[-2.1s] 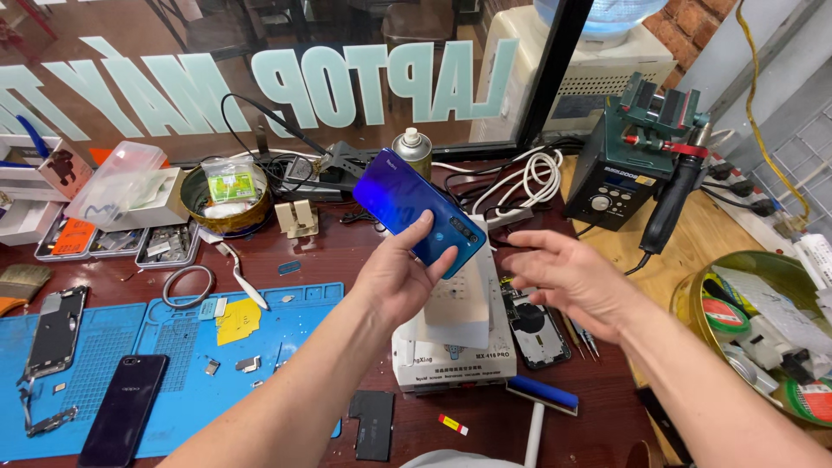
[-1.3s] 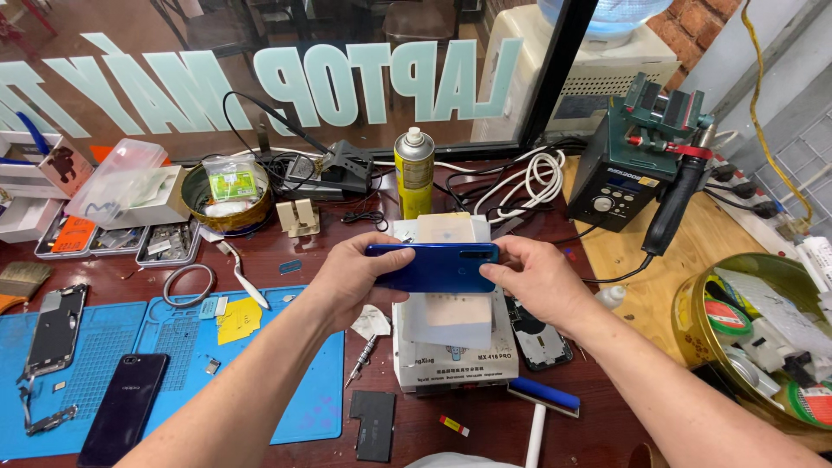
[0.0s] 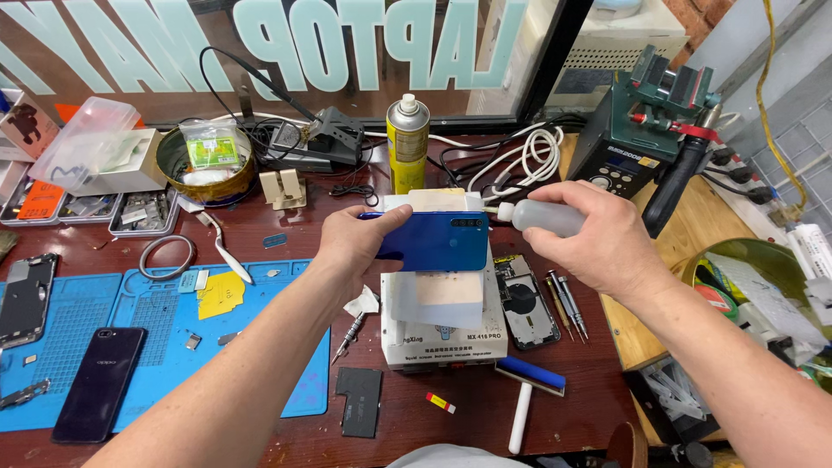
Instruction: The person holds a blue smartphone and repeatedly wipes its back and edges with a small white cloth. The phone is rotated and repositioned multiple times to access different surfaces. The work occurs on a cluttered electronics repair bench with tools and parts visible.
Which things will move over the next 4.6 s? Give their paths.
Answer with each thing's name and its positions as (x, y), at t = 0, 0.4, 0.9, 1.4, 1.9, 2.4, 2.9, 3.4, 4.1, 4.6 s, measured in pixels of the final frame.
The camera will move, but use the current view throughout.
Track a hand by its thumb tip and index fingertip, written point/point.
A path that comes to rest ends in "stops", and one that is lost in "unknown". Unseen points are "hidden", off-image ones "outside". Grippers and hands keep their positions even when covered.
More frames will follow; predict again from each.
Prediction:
small translucent squeeze bottle: (542, 217) (537, 216) (538, 215) (618, 256) (596, 283) stops
left hand: (409, 210)/(394, 219) (408, 210)/(395, 218) (409, 210)/(396, 218) (407, 207)/(379, 213) (410, 206)/(394, 218) (414, 210)/(398, 216) (409, 209)/(389, 221) (415, 209)/(396, 221) (479, 226)/(474, 225) (478, 231)/(471, 226)
right hand: (532, 233)/(537, 198) (531, 232)/(533, 199) (531, 231)/(533, 198) (604, 255)/(621, 240) (604, 236)/(630, 216) (490, 219)/(480, 211) (495, 222)/(490, 217) (498, 233)/(500, 230) (498, 241)/(500, 239) (502, 243)/(502, 242)

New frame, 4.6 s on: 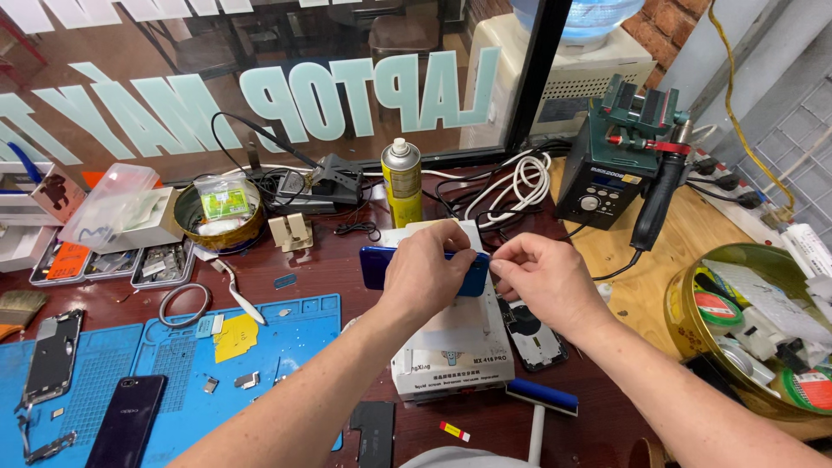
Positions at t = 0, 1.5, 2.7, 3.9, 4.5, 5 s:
small translucent squeeze bottle: (602, 294) (602, 294) (593, 295) (525, 233) (541, 213) (610, 290)
left hand: (471, 254)/(465, 250) (475, 252)/(465, 250) (465, 289)/(456, 243) stops
right hand: (495, 263)/(496, 262) (495, 263)/(498, 267) (583, 304)/(600, 288) (517, 242)/(519, 222) (544, 210)/(546, 195) (611, 289)/(627, 275)

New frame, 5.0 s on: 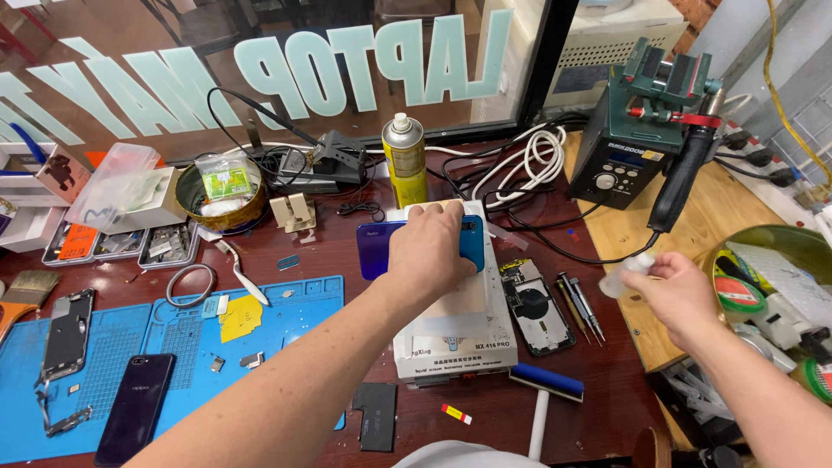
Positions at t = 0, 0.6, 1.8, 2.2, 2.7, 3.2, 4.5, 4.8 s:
small translucent squeeze bottle: (624, 276) (609, 280) (609, 280) (609, 280) (609, 280) (609, 280) (609, 280) (604, 274)
right hand: (625, 275)/(643, 260) (592, 238)/(592, 225) (491, 229)/(495, 233) (488, 246)/(491, 246) (489, 258)/(495, 255) (492, 265)/(494, 262) (628, 277)/(643, 264) (593, 278)/(614, 268)

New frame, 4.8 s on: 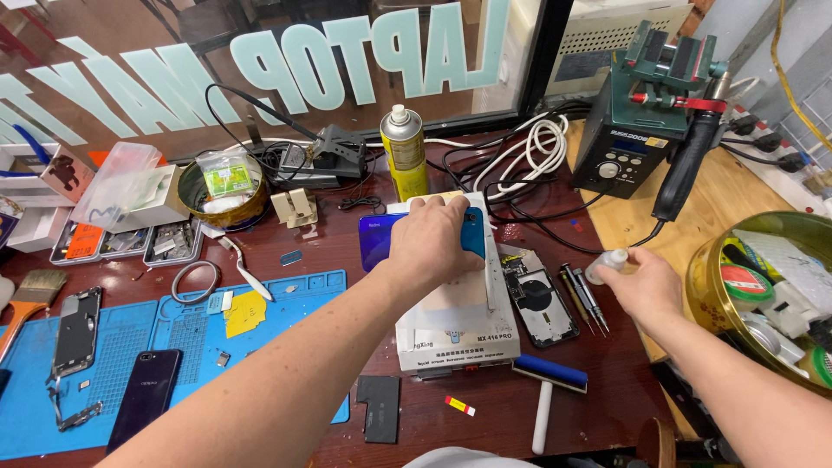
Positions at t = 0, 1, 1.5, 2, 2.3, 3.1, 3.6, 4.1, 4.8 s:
small translucent squeeze bottle: (606, 266) (530, 242) (539, 219) (630, 273) (613, 275) stops
right hand: (595, 271)/(617, 261) (530, 254)/(531, 230) (545, 228)/(552, 208) (619, 274)/(642, 261) (614, 272)/(654, 239) (493, 251)/(490, 253) stops

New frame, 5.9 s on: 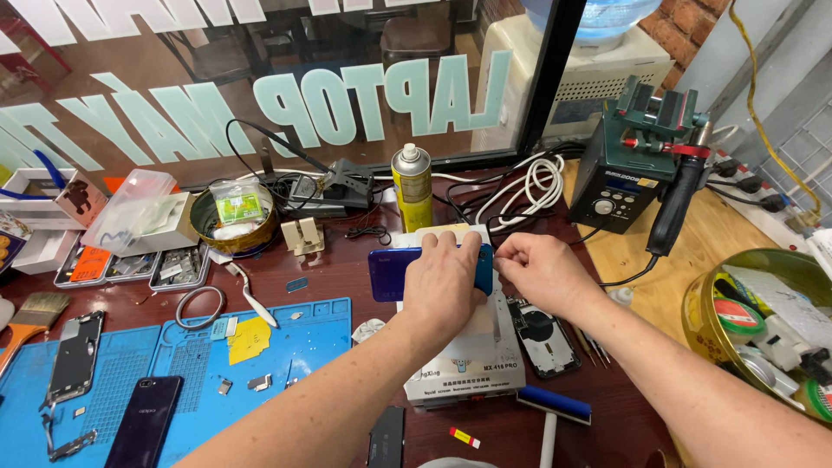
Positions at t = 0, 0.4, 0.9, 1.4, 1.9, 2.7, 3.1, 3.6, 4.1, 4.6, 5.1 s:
blue smartphone: (430, 272) (429, 272) (431, 272) (468, 232) (465, 240) (459, 235) (460, 237) (438, 229) (456, 274) (435, 262) (420, 278)
small translucent squeeze bottle: (620, 298) (620, 298) (620, 298) (620, 298) (620, 298) (620, 298) (620, 298) (620, 298) (613, 298) (540, 203) (477, 217)
thin clear plastic pry strip: hidden hidden hidden (517, 230) (505, 220) (494, 203) (495, 205) (482, 186) (493, 216) (473, 205) (450, 217)
left hand: (477, 303)/(469, 254) (479, 303)/(471, 250) (477, 302)/(471, 251) (494, 235)/(463, 211) (478, 192)/(465, 210) (481, 181)/(467, 198) (481, 180)/(468, 197) (434, 220)/(436, 216) (447, 254)/(451, 254) (426, 239)/(433, 235) (407, 250)/(423, 245)
right hand: (498, 264)/(498, 267) (496, 285)/(502, 288) (496, 300)/(500, 303) (525, 235)/(523, 238) (511, 210)/(511, 211) (500, 201)/(504, 201) (497, 212)/(501, 214) (620, 219)/(619, 209) (599, 305)/(618, 290) (537, 221)/(546, 188) (485, 229)/(487, 195)

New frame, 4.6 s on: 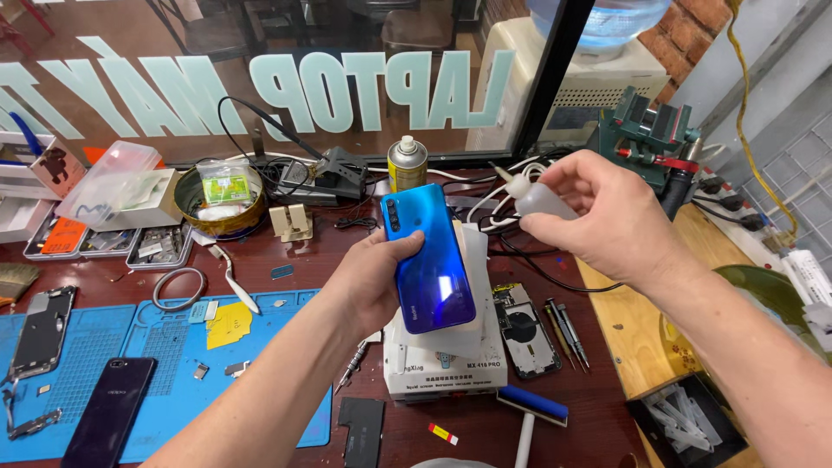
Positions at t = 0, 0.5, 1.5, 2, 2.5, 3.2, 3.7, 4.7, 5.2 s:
blue smartphone: (428, 257) (412, 273) (429, 271) (433, 270) (436, 275) (425, 256) (455, 230) (464, 236) (467, 233)
small translucent squeeze bottle: (541, 203) (488, 211) (528, 198) (601, 291) (591, 325) (589, 314) stops
thin clear plastic pry strip: (471, 203) (448, 212) (475, 210) (478, 209) (478, 211) (467, 187) (502, 202) hidden hidden
left hand: (421, 234)/(428, 230) (402, 244)/(417, 240) (419, 239)/(436, 246) (422, 240)/(442, 246) (425, 244)/(443, 250) (425, 226)/(429, 222) (457, 228)/(462, 213) (488, 186)/(471, 195) (488, 185)/(471, 194)
right hand: (533, 222)/(543, 190) (482, 226)/(485, 193) (538, 187)/(536, 177) (594, 292)/(603, 281) (587, 331)/(598, 309) (629, 242)/(647, 227) (503, 205)/(498, 195) (502, 218)/(503, 220) (502, 275)/(503, 273)

